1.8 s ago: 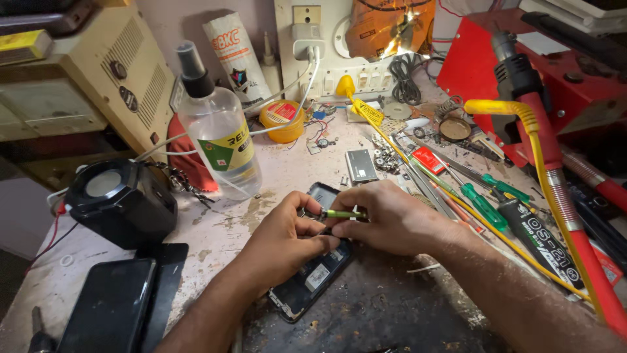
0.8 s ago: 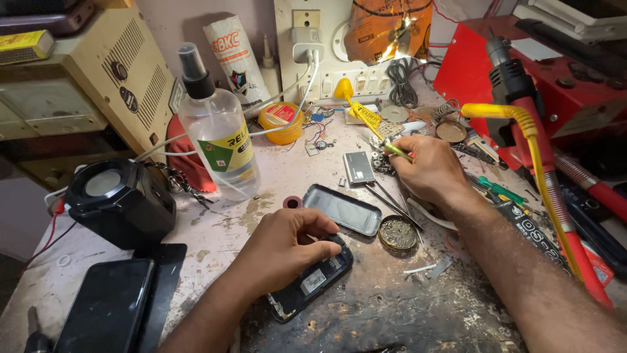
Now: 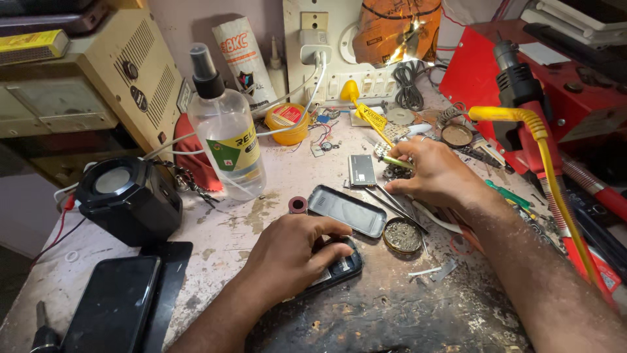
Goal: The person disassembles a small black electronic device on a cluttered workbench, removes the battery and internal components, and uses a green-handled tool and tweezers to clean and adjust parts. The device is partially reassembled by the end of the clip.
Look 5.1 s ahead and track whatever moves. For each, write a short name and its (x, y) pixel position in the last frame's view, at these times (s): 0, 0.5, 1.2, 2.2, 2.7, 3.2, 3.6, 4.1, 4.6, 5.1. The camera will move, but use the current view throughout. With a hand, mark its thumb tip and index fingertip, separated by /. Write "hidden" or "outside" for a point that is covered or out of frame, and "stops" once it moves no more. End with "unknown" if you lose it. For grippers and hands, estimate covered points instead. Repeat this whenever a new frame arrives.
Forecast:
black phone body with open back: (323, 270) (311, 274) stops
small green-handled screwdriver: (397, 162) (378, 147) (349, 179) (349, 173) (353, 172) (352, 175) (355, 172) (352, 177) (347, 177) (348, 183)
magnet covered in screws and metal bits: (397, 174) (367, 158) (316, 189) stops
left hand: (348, 253)/(346, 236) (320, 205)/(315, 187) (305, 194)/(311, 175) (309, 196)/(312, 177) (309, 197)/(312, 179) (309, 197)/(310, 180) (301, 190)/(303, 177) (303, 193)/(304, 178) (306, 194)/(306, 175) (299, 185)/(306, 175)
right hand: (386, 190)/(391, 159) (360, 176)/(363, 147) (336, 207)/(331, 168) (341, 184)/(337, 181) (343, 187)/(339, 180) (341, 186)/(339, 184) (343, 186)/(337, 180) (338, 194)/(334, 180) (339, 191)/(331, 179) (338, 206)/(332, 177)

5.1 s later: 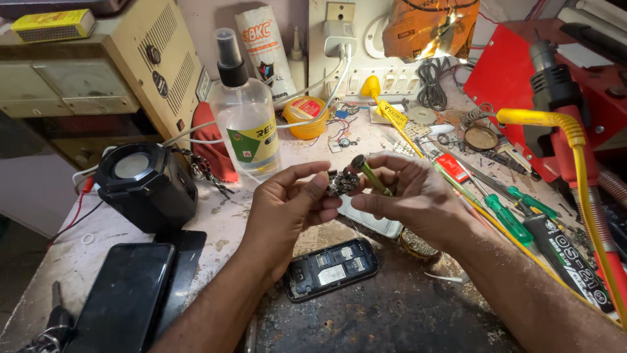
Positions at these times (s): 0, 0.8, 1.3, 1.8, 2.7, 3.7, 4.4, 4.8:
small green-handled screwdriver: (373, 178) (369, 168) (368, 169) (374, 175) (425, 151) (423, 156) (447, 124) (434, 135)
magnet covered in screws and metal bits: (344, 182) (349, 182) (350, 184) (350, 182) (407, 154) (411, 174) stops
small maroon ring: hidden hidden hidden hidden hidden (319, 198) (305, 192) (304, 194)
left hand: (323, 177)/(329, 168) (334, 188)/(339, 186) (333, 186)/(340, 190) (329, 183)/(338, 193) (315, 174)/(327, 177) (314, 176)/(313, 167) (318, 202)/(309, 177) (325, 213)/(308, 171)
right hand: (362, 201)/(357, 171) (364, 177)/(361, 185) (365, 175)/(366, 188) (369, 171)/(365, 186) (413, 157)/(421, 155) (414, 157)/(416, 154) (444, 139)/(433, 130) (429, 151)/(432, 142)

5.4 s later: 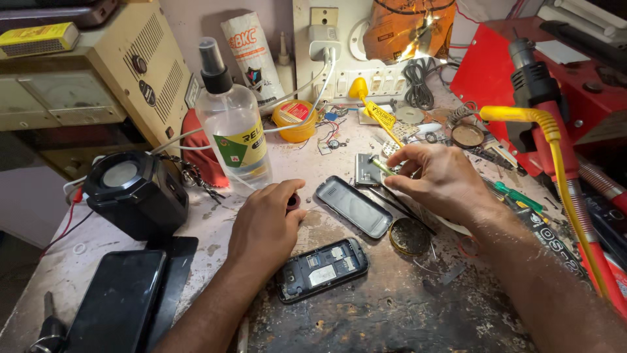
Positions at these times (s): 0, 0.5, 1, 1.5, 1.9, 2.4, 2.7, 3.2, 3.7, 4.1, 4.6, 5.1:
black phone body with open back: (322, 270) (322, 270) (322, 270) (322, 270) (322, 270) (344, 260) (337, 247) (337, 251) (337, 248) (335, 251) (336, 249) (334, 245)
small green-handled screwdriver: (386, 170) (379, 162) (364, 166) (398, 154) (403, 178) (377, 160) (394, 150) (380, 172) (377, 180) (377, 169) (409, 140) (392, 160)
black phone back cover: (354, 207) (355, 207) (339, 208) (325, 198) stops
flat silver phone battery: (366, 170) (365, 168) (366, 151) (363, 159) stops
left hand: (302, 213)/(300, 181) (323, 222)/(335, 202) (324, 228)/(317, 211) (314, 214)/(303, 197) (316, 212)/(304, 200) (373, 288)/(351, 230) (355, 270)/(337, 227) (355, 273)/(345, 225) (358, 269)/(351, 225) (353, 283)/(348, 220) (359, 278)/(348, 205) (355, 264)/(337, 217)
right hand: (384, 181)/(391, 167) (371, 184)/(376, 173) (358, 173)/(360, 173) (383, 176)/(389, 172) (392, 207)/(407, 201) (378, 174)/(366, 175) (387, 168)/(383, 160) (368, 195)/(361, 182) (365, 196)/(366, 177) (368, 182)/(367, 155) (397, 152)/(409, 104) (385, 168)/(393, 118)

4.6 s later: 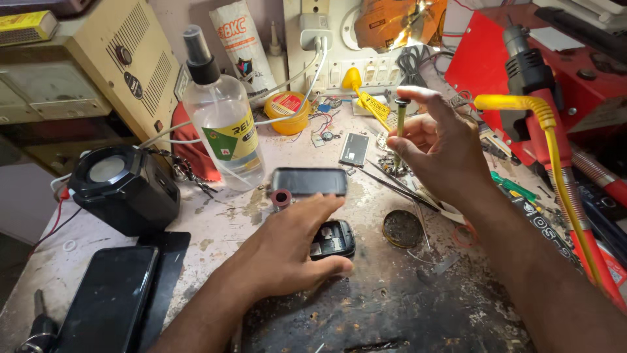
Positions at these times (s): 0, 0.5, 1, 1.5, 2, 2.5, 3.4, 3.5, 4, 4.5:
black phone body with open back: (328, 241) (327, 238) (326, 243) (327, 243) (330, 241) (331, 242) (329, 234) (327, 225) (308, 241) (324, 196)
small green-handled screwdriver: (400, 130) (384, 151) (376, 159) (378, 156) (414, 135) (433, 147) (401, 143) (381, 151) (347, 167) (360, 181)
left hand: (351, 270)/(339, 197) (346, 256)/(328, 210) (344, 273)/(335, 215) (344, 273)/(336, 216) (346, 271)/(338, 215) (348, 272)/(340, 216) (348, 259)/(337, 198) (348, 247)/(331, 199) (331, 206)/(315, 196) (296, 174)/(310, 163)
right hand: (388, 142)/(400, 93) (377, 159)/(384, 108) (367, 174)/(372, 132) (371, 168)/(374, 128) (405, 149)/(411, 107) (427, 156)/(430, 140) (408, 154)/(396, 136) (396, 161)/(382, 143) (353, 183)/(355, 174) (338, 215)/(324, 183)

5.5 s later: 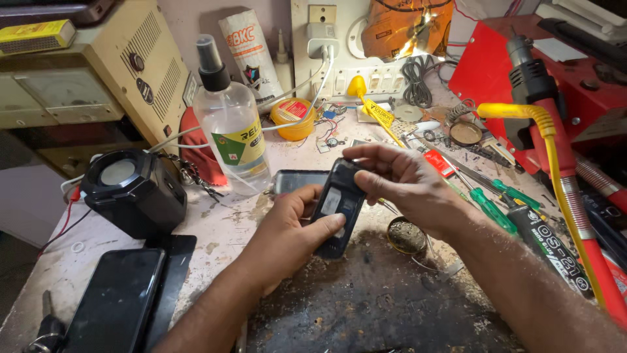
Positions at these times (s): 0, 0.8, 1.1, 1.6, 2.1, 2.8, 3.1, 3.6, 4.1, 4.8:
black phone body with open back: (338, 208) (337, 223) (336, 224) (338, 231) (324, 209) (322, 207) (326, 210) (325, 213) (327, 211) (323, 206)
black tweezers: (400, 188) (400, 188) (400, 188) (400, 188) (400, 188) (400, 188) (383, 157) (388, 167) (377, 176) (373, 191)
left hand: (342, 219)/(346, 202) (347, 219)/(352, 212) (346, 217)/(343, 204) (341, 228)/(327, 182) (332, 204)/(308, 169) (326, 206)/(317, 181) (328, 207)/(304, 167) (325, 205)/(313, 172) (325, 204)/(310, 174) (317, 205)/(304, 170)
right hand: (360, 177)/(345, 157) (352, 184)/(334, 169) (352, 185)/(337, 170) (347, 193)/(330, 178) (418, 155)/(423, 151) (389, 193)/(392, 179) (391, 167)/(383, 140) (385, 154)/(376, 129) (349, 195)/(353, 182) (345, 200)/(344, 191)

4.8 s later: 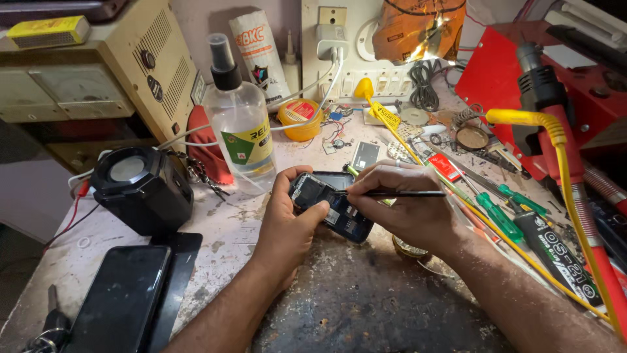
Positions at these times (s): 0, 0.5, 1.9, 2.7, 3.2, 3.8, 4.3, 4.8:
black tweezers: (395, 194) (394, 193) (394, 193) (392, 208) (397, 202) (396, 206) (395, 213) (407, 196)
right hand: (354, 203)/(353, 193) (354, 206)/(352, 195) (355, 206)/(353, 194) (352, 210)/(349, 202) (353, 210)/(353, 200) (352, 208)/(352, 202) (352, 212)/(351, 206) (360, 203)/(362, 199)

